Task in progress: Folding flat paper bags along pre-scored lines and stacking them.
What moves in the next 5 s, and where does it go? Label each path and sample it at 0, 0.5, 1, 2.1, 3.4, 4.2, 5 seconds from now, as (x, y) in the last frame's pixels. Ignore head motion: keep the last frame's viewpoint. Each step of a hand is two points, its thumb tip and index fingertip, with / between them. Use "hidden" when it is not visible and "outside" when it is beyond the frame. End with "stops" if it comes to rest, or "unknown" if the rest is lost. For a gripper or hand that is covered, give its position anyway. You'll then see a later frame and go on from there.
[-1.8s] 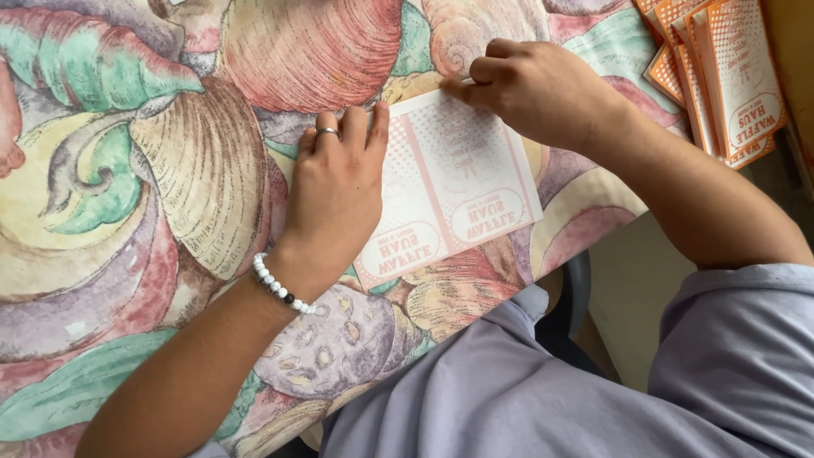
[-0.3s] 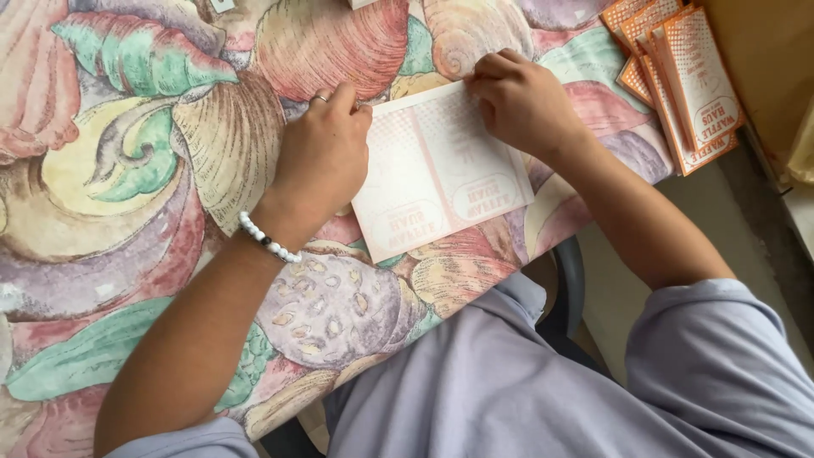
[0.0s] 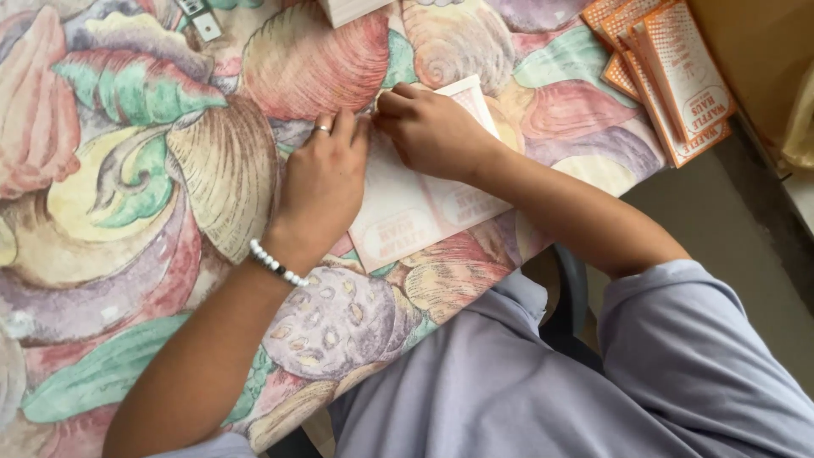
orange and white Waffle Haus paper bag: (420, 184) (423, 186) (474, 113) (438, 144) (432, 189) (423, 186) (425, 188)
left hand: (351, 151)/(362, 121) (422, 156)/(389, 105) (435, 113)/(418, 99) (397, 125)/(379, 151) (362, 173)/(351, 125) (365, 171)/(349, 113) (367, 178)/(351, 116)
right hand: (378, 126)/(378, 128) (469, 95)/(454, 92) (622, 54)/outside (339, 53)/(342, 22) (356, 116)/(354, 114) (377, 122)/(381, 120) (374, 128)/(364, 116)

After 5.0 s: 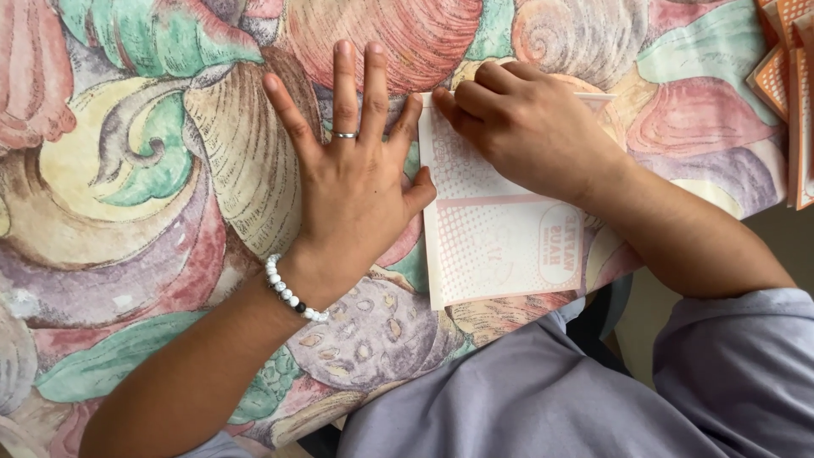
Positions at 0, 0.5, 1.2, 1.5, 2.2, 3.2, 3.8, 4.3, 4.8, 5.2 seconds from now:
left hand: (431, 175)/(425, 93) (434, 172)/(419, 82) (473, 147)/(453, 87) (461, 144)/(455, 92) (461, 143)/(458, 87) (454, 151)/(468, 92) (455, 151)/(464, 91) (455, 155)/(472, 88) (459, 160)/(471, 89) (459, 146)/(483, 88)
right hand: (454, 116)/(442, 95) (458, 111)/(435, 88) (562, 93)/(552, 82) (579, 89)/(561, 82) (583, 74)/(577, 94) (567, 117)/(565, 115) (573, 106)/(575, 118) (573, 113)/(535, 95) (577, 105)/(524, 88) (574, 98)/(506, 85)

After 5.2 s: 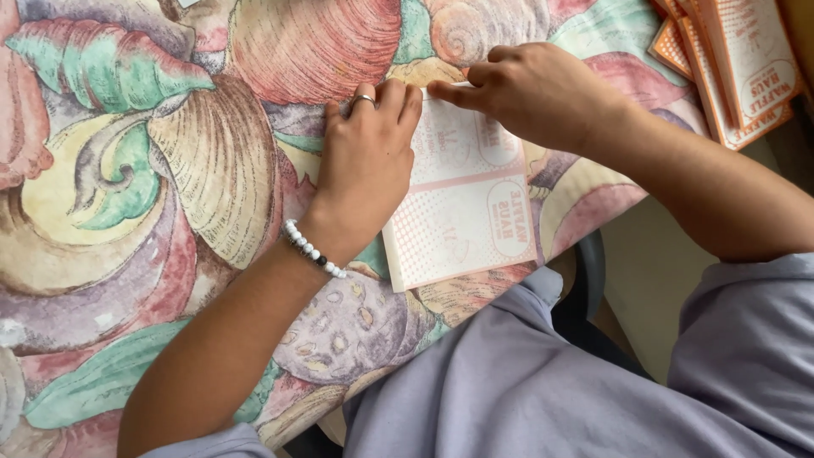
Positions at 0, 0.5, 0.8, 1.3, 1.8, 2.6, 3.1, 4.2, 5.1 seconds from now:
orange and white Waffle Haus paper bag: (458, 182) (458, 179) (463, 180) (462, 182) (460, 182) (459, 183) (473, 136) (495, 146) (359, 130)
left hand: (402, 142)/(413, 88) (403, 142)/(410, 84) (404, 136)/(411, 84) (395, 143)/(399, 98) (383, 138)/(385, 101) (430, 152)/(395, 91) (443, 105)/(419, 93) (364, 89)/(356, 74) (308, 102)/(272, 19)
right hand: (496, 87)/(436, 84) (512, 89)/(507, 90) (517, 87)/(479, 77) (508, 97)/(497, 98) (480, 100)/(476, 101) (501, 90)/(497, 92) (510, 133)/(516, 84) (553, 111)/(545, 107) (285, 62)/outside

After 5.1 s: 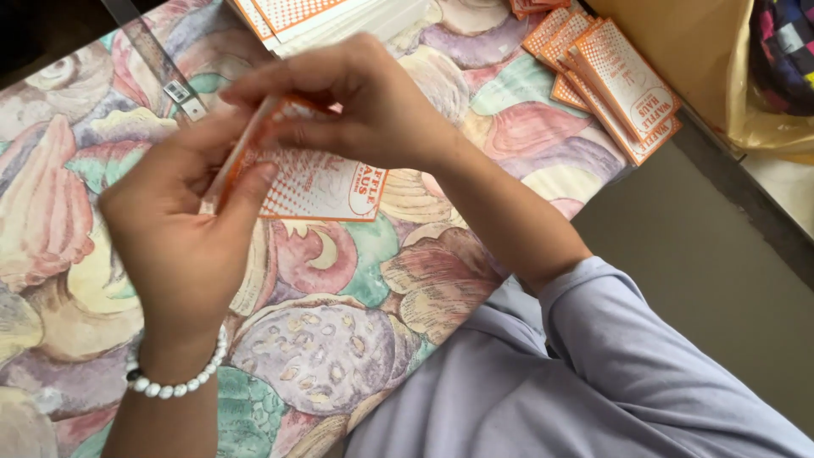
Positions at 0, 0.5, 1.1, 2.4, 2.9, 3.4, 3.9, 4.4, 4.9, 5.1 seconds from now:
orange and white Waffle Haus paper bag: (312, 172) (213, 163) (227, 169) (295, 203) (350, 191) (399, 220) (342, 147) (394, 166) stops
left hand: (277, 160)/(249, 114) (165, 149)/(112, 131) (153, 162)/(110, 139) (237, 154)/(234, 153) (293, 167)/(294, 162) (315, 178)/(323, 187) (300, 158)/(297, 152) (372, 200)/(366, 178) (378, 216)/(368, 172) (377, 216)/(367, 175)
right hand: (258, 136)/(233, 96) (228, 115)/(258, 93) (261, 107)/(278, 68) (356, 169)/(381, 144) (410, 154)/(420, 139) (409, 122)/(417, 113) (323, 171)/(338, 179) (395, 212)/(397, 210) (404, 209)/(397, 204) (432, 190)/(417, 201)

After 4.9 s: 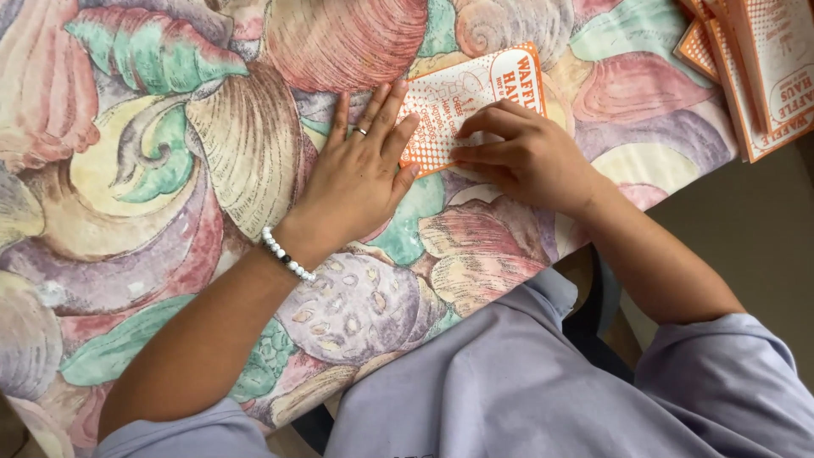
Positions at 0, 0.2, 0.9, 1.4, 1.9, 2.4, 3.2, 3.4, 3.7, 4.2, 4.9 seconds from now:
left hand: (424, 169)/(421, 111) (423, 168)/(419, 114) (423, 174)/(415, 111) (418, 173)/(415, 113) (418, 176)/(413, 116) (415, 177)/(412, 116) (416, 175)/(408, 112) (416, 179)/(409, 117) (412, 179)/(404, 117) stops
right hand: (457, 167)/(450, 159) (493, 149)/(472, 160) (506, 152)/(495, 142) (517, 143)/(510, 135) (474, 112)/(445, 85) (517, 54)/(491, 51) (498, 153)/(489, 152) (503, 117)/(474, 86) (462, 89)/(453, 67) (496, 153)/(484, 143) (502, 145)/(496, 138)

